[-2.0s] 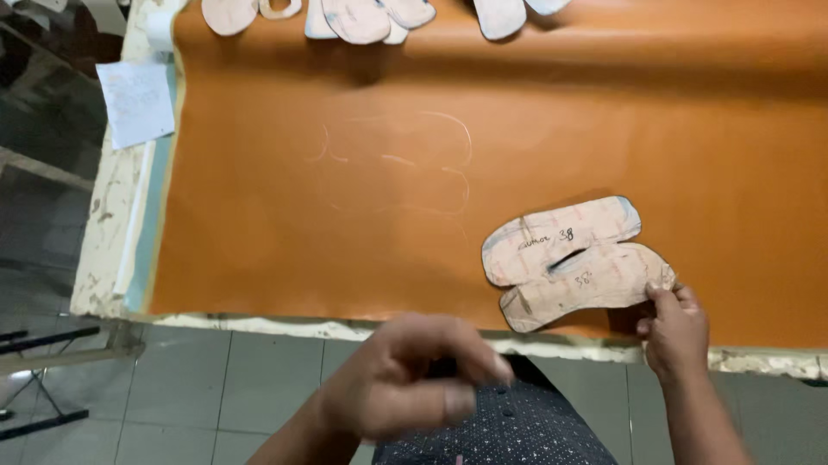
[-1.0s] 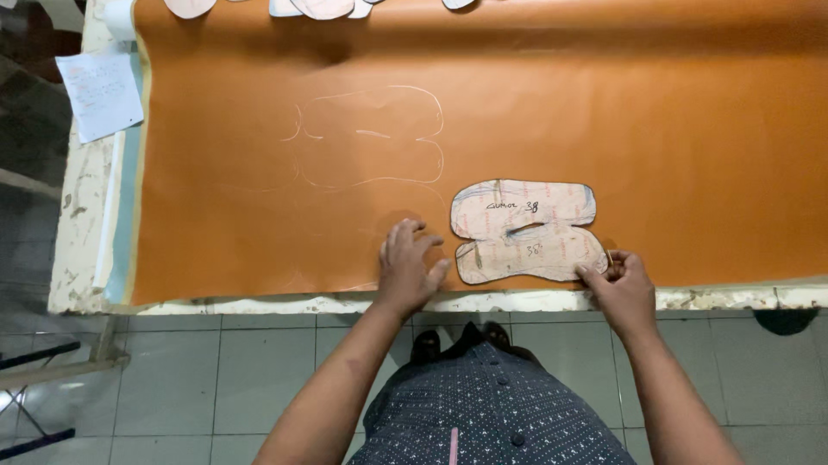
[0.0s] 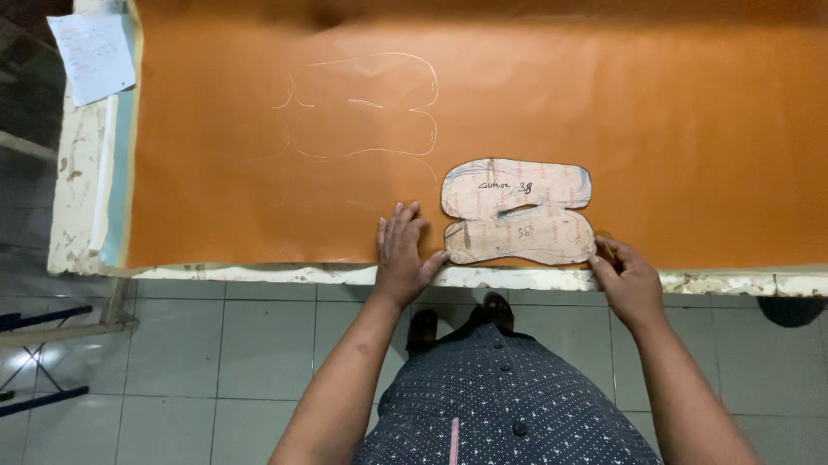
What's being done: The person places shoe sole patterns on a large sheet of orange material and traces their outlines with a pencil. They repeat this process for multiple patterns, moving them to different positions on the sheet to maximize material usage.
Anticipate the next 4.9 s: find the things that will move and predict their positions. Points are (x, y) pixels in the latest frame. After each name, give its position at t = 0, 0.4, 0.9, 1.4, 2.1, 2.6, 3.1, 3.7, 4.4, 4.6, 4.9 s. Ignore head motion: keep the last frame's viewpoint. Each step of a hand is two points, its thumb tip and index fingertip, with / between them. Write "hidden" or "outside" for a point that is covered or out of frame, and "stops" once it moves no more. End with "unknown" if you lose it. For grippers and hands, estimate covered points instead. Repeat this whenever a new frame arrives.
double-sole cardboard pattern marked 38: (517, 212) (517, 212) (518, 213) (517, 214) (517, 215) (520, 213) (549, 177) (525, 214) stops
thin yellow pencil: hidden hidden hidden hidden hidden (604, 232) (606, 232) (609, 234) (602, 242) (605, 240) (616, 244)
left hand: (444, 255)/(427, 223) (443, 253)/(422, 227) (445, 255)/(439, 230) (446, 255)/(442, 231) (520, 289)/(517, 249) (518, 297)/(516, 247) (532, 249)/(536, 233) (446, 259)/(435, 234) (444, 261)/(439, 242) (444, 261)/(440, 242) (442, 262)/(431, 238)
right hand: (593, 259)/(602, 242) (591, 260)/(601, 243) (591, 261)/(601, 245) (592, 262)/(601, 244) (570, 240)/(574, 233) (589, 235)/(607, 229) (592, 268)/(577, 272) (580, 248)/(597, 231) (602, 248)/(605, 240) (602, 253)/(605, 242) (592, 257)/(603, 246)

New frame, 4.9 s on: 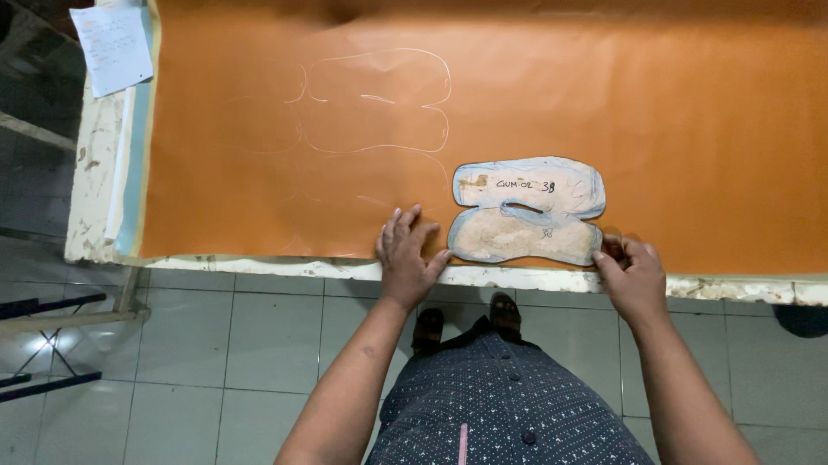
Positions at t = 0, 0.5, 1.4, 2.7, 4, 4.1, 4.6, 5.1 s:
left hand: (448, 256)/(437, 232) (450, 255)/(435, 235) (452, 256)/(446, 238) (528, 276)/(533, 258) (523, 289)/(533, 252) (523, 291)/(533, 250) (523, 294)/(534, 244) (527, 297)/(539, 248)
right hand: (599, 255)/(610, 244) (598, 255)/(609, 241) (597, 256)/(607, 239) (449, 234)/(451, 229) (476, 155)/(478, 153) (488, 152)/(492, 151) (577, 152)/(580, 152) (621, 202)/(626, 198)

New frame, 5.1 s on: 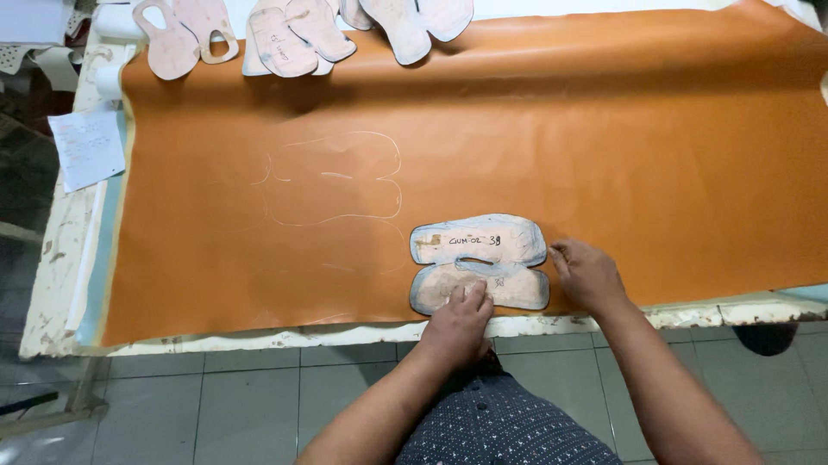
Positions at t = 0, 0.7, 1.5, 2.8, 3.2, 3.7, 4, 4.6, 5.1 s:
double-sole cardboard pattern marked 38: (479, 264) (478, 265) (482, 260) (478, 260) (475, 252) (480, 262) (472, 231) (474, 169) (471, 171)
thin yellow pencil: hidden hidden hidden hidden (470, 251) (527, 233) (556, 224) (552, 179) (550, 185)
left hand: (483, 345)/(487, 298) (488, 324)/(487, 301) (473, 253)/(483, 279) (466, 303)/(476, 289) (462, 305)/(477, 292) (466, 292)/(466, 275) (447, 257)/(451, 247) (415, 214)/(407, 197) (411, 215)/(404, 200)
right hand: (550, 251)/(555, 247) (555, 302)/(559, 296) (452, 322)/(445, 310) (494, 258)/(497, 256) (478, 255)/(478, 254) (541, 284)/(548, 279) (538, 243)/(547, 232) (532, 189)/(543, 180) (532, 200)/(540, 182)

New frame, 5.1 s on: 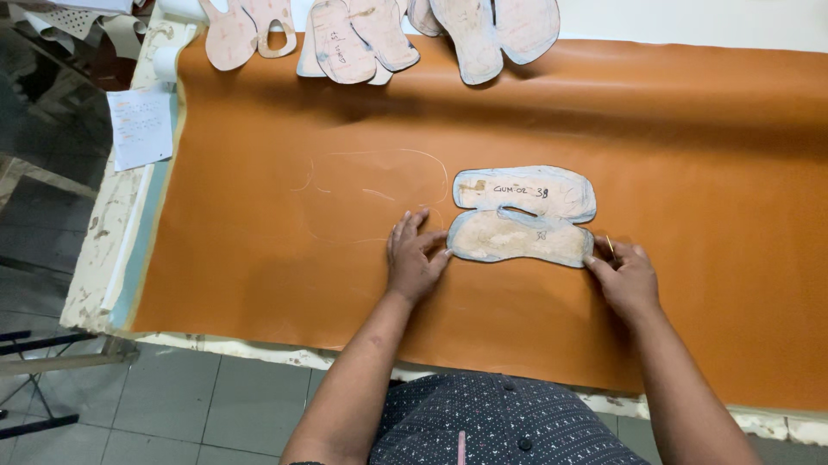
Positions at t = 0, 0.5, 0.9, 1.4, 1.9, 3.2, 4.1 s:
thin yellow pencil: (611, 245) (606, 246) (606, 246) (608, 248) (607, 248) (582, 225) hidden
left hand: (449, 253)/(444, 235) (447, 254)/(443, 236) (447, 252)/(443, 235) (448, 253)/(442, 239) (448, 253)/(443, 239) (539, 305)/(517, 255) (545, 296)/(543, 257)
right hand: (587, 258)/(599, 238) (584, 261)/(595, 239) (584, 262)/(595, 239) (585, 264)/(598, 242) (585, 264)/(597, 242) (581, 233)/(584, 225) (458, 249)/(461, 245)

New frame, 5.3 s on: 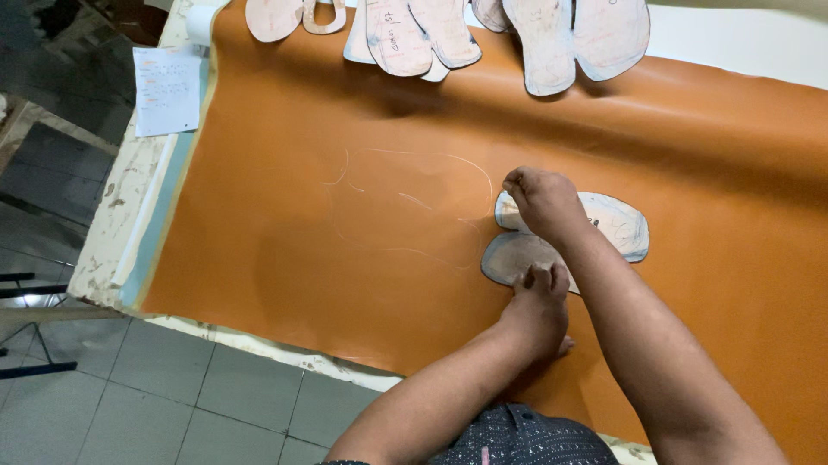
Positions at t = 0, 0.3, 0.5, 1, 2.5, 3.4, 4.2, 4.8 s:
double-sole cardboard pattern marked 38: (564, 245) (561, 242) (562, 245) (566, 243) (569, 244) (567, 236) (567, 242) (667, 351)
thin yellow pencil: hidden hidden hidden (649, 252) hidden (559, 236) (668, 274) hidden
left hand: (568, 347)/(550, 292) (566, 346)/(553, 285) (564, 345)/(553, 276) (564, 345)/(553, 274) (563, 227)/(561, 259) (543, 277)/(556, 266) (538, 278)/(555, 265) (580, 393)/(590, 362)
right hand: (505, 183)/(508, 181) (544, 181)/(548, 179) (607, 191)/(610, 188) (647, 256)/(651, 255) (506, 293)/(496, 278) (579, 234)/(578, 232) (652, 268)/(651, 268) (723, 405)/(735, 395)

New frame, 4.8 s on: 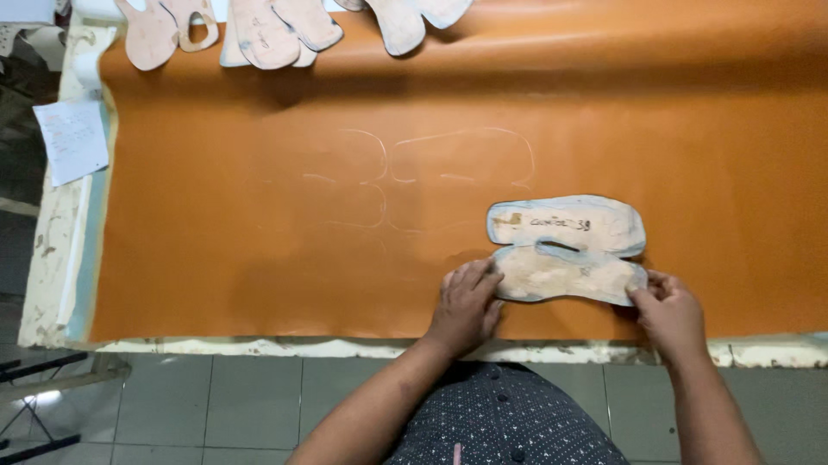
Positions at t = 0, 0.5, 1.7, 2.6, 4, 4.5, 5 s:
double-sole cardboard pattern marked 38: (568, 249) (634, 287) (620, 282) (621, 282) (631, 270) (629, 283) (621, 282)
left hand: (498, 306)/(499, 276) (546, 331)/(534, 296) (537, 328)/(533, 300) (539, 328)/(534, 303) (643, 348)/(647, 343) (553, 333)/(544, 303) (544, 331)/(528, 300)
right hand: (629, 284)/(643, 275) (709, 331)/(729, 324) (700, 323)/(704, 312) (700, 321)/(706, 300) (662, 340)/(655, 330) (700, 308)/(705, 287) (700, 317)/(710, 307)

